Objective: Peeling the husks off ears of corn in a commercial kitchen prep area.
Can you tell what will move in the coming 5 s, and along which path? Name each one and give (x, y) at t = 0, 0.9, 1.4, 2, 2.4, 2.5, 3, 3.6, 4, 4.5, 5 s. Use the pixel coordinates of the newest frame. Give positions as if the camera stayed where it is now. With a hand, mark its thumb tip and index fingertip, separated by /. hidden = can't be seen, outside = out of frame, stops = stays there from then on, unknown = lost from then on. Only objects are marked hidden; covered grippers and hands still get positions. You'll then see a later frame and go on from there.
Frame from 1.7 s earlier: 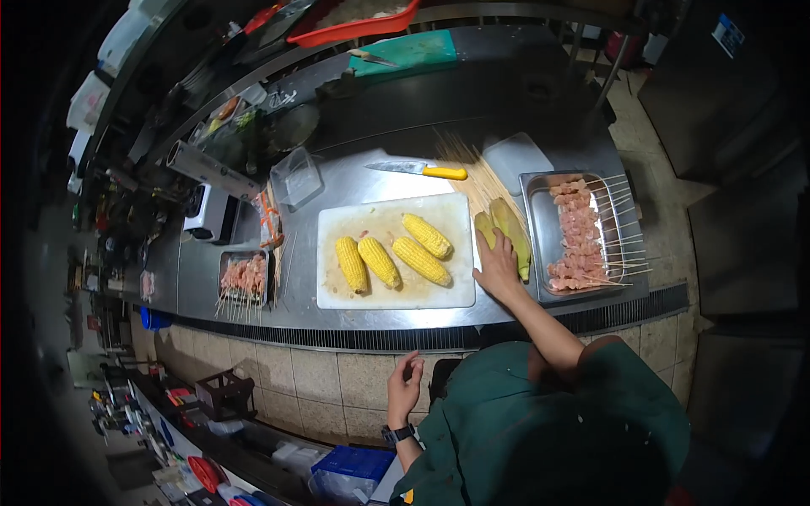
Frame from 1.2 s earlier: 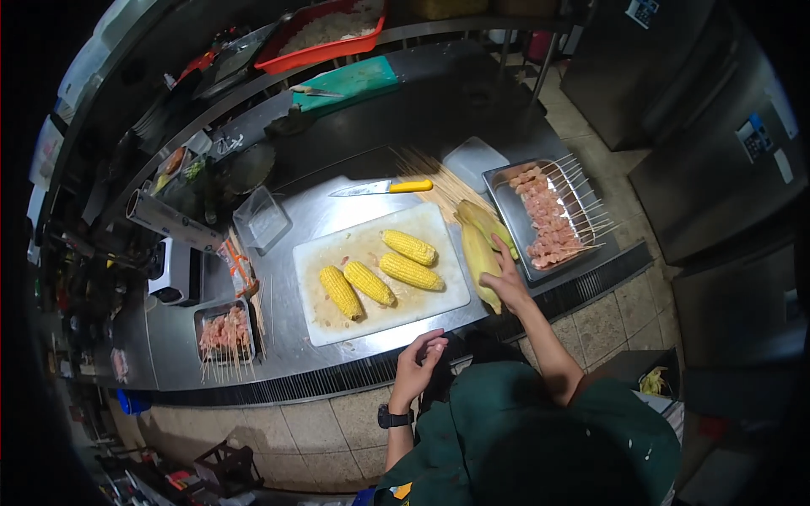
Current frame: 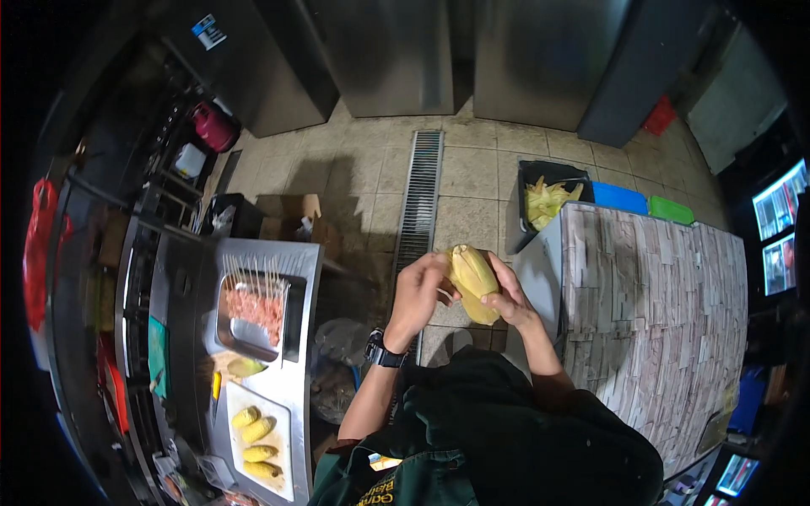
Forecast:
ear of corn: (473, 281) (543, 166) (578, 125) (593, 147) (622, 152) (623, 156) (623, 141) (618, 134) (616, 142) (618, 139) (618, 163)
left hand: (445, 261)/(451, 270) (544, 133)/(544, 137) (571, 115)/(567, 124) (589, 118)/(577, 130) (593, 125)/(584, 134) (594, 131)/(591, 136) (629, 128)/(630, 134) (631, 129)/(633, 135) (631, 131)/(628, 138) (633, 131)/(630, 141) (613, 115)/(608, 121)
right hand: (484, 302)/(470, 255) (567, 148)/(552, 149) (597, 123)/(576, 125) (604, 148)/(599, 154) (634, 154)/(633, 158) (632, 144)/(638, 149) (613, 129)/(643, 129) (614, 129)/(638, 139) (619, 136)/(632, 142) (626, 136)/(636, 141) (641, 192)/(634, 182)

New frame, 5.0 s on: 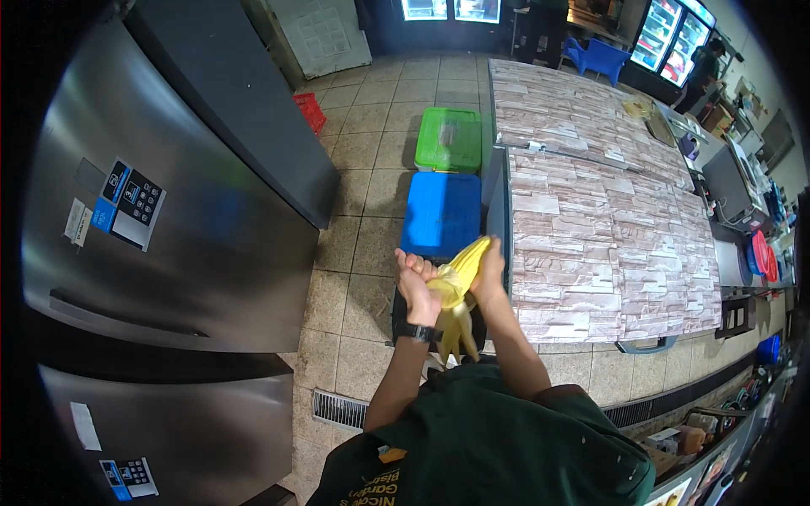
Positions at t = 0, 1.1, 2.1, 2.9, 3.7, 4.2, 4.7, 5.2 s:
ear of corn: (466, 266) (469, 281) (477, 264) (455, 291) (464, 302) (461, 298) (463, 390) (570, 395)
bunch of corn husks: hidden hidden hidden (415, 352) (412, 359) (451, 344) (381, 365) (416, 332)
left hand: (395, 251)/(411, 269) (454, 254)/(460, 250) (441, 290)/(431, 268) (446, 322)/(443, 309) (434, 348)/(444, 334) (440, 308)/(439, 295) (422, 397)/(427, 389) (435, 407)/(431, 399)
right hand: (496, 233)/(478, 238) (447, 287)/(460, 206) (490, 233)/(483, 237) (491, 250)/(478, 258) (476, 256)/(468, 265) (495, 295)/(489, 286) (487, 395)/(459, 363) (599, 398)/(561, 374)

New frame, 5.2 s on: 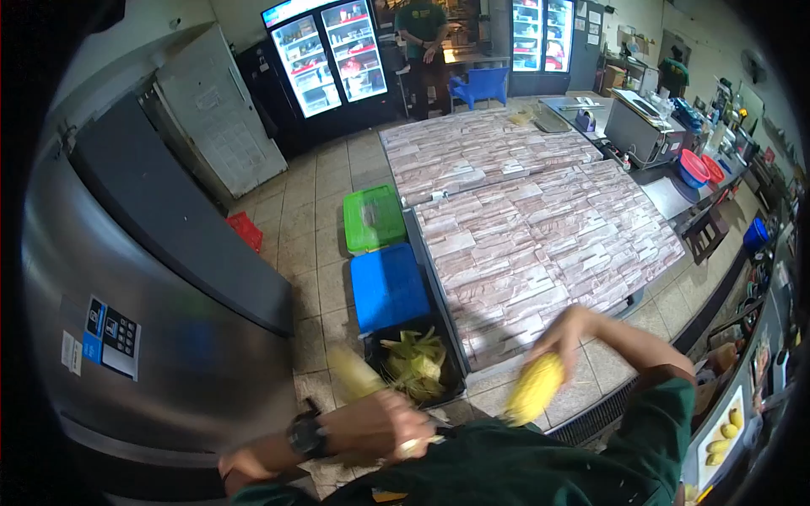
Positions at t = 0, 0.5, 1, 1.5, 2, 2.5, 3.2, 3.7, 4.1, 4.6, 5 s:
ear of corn: (534, 388) (542, 329) (563, 367) (649, 374) (694, 433) (726, 446) (732, 440) stops
ear of corn: hidden hidden (691, 490) (691, 490) (691, 490) (691, 490) (681, 493) (720, 473) (749, 423) (745, 383) (702, 364)
bunch of corn husks: (364, 383) (410, 370) hidden hidden hidden hidden hidden hidden hidden hidden hidden
left hand: (403, 439)/(396, 432) (402, 367)/(390, 338) (532, 359)/(532, 348) (626, 339)/(621, 343) (681, 357)/(680, 356) (697, 357)/(695, 358) (722, 400)/(724, 397) (727, 421)/(724, 423) (751, 417)/(747, 417) (747, 369)/(745, 367) (700, 346)/(692, 354)
right hand: (564, 379)/(520, 376) (541, 354)/(533, 322) (556, 394)/(558, 357) (631, 386)/(642, 369) (690, 430)/(686, 440) (722, 443)/(725, 452) (676, 491)/(679, 505) (715, 471)/(718, 480) (738, 428)/(745, 425) (737, 387)/(739, 380) (700, 362)/(701, 350)

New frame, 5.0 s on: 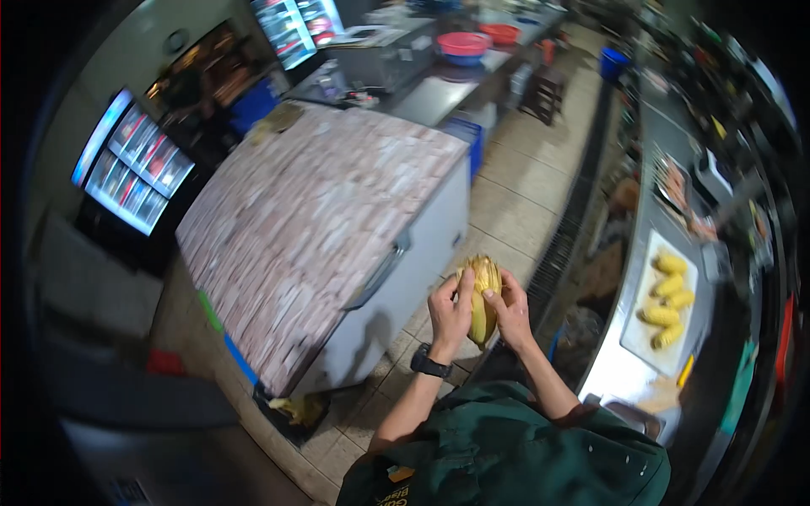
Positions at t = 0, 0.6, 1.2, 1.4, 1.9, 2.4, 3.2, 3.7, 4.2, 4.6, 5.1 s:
ear of corn: (481, 296) (322, 347) (256, 322) (248, 344) (217, 401) (196, 401) (167, 368) (173, 366) (190, 360) (188, 380) (207, 397)
left hand: (469, 274)/(473, 283) (281, 356)/(297, 359) (246, 352)/(259, 358) (242, 394)/(259, 392) (214, 405)/(212, 402) (184, 400)/(190, 400) (152, 362)/(150, 356) (153, 383)/(162, 378) (174, 407)/(185, 409) (216, 406)/(194, 401) (227, 408)/(228, 403)
right hand: (483, 291)/(488, 269) (315, 314)/(316, 327) (252, 288)/(248, 304) (232, 337)/(240, 333) (221, 408)/(199, 386) (198, 412)/(172, 381) (169, 376)/(162, 357) (170, 372)/(164, 356) (186, 324)/(188, 332) (183, 386)/(180, 377) (191, 389)/(193, 391)

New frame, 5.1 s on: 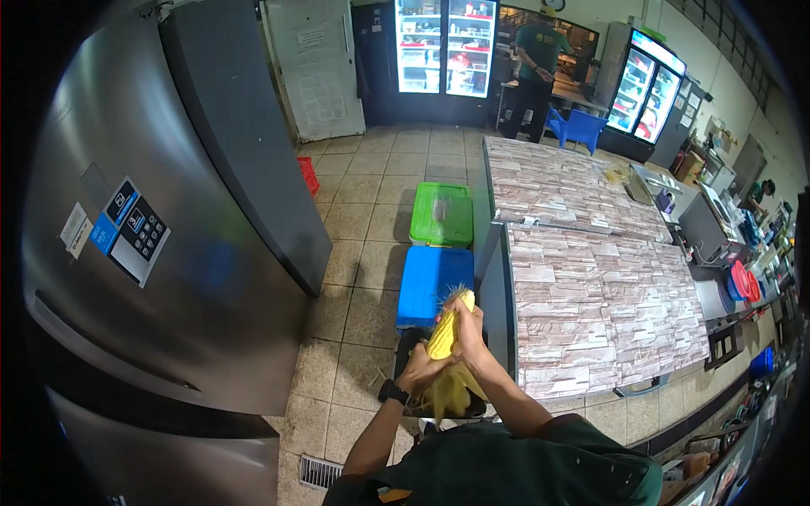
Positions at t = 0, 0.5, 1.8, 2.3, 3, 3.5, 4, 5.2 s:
ear of corn: (449, 326) (502, 296) (637, 455) (670, 449) (726, 426) (694, 439) (610, 434) (613, 420)
bunch of corn husks: (449, 390) (443, 370) hidden hidden hidden hidden hidden hidden
left hand: (454, 357)/(450, 349) (447, 357)/(438, 352) (432, 343)/(424, 336) (664, 410)/(669, 402) (729, 414)/(721, 433) (695, 429)/(690, 441) (602, 433)/(600, 433) (618, 410)/(610, 416)
right hand: (449, 304)/(447, 307) (537, 270)/(531, 269) (653, 444)/(652, 430) (681, 447)/(678, 444) (726, 443)/(724, 443) (702, 435)/(697, 433) (651, 393)/(648, 392) (617, 432)/(621, 415)

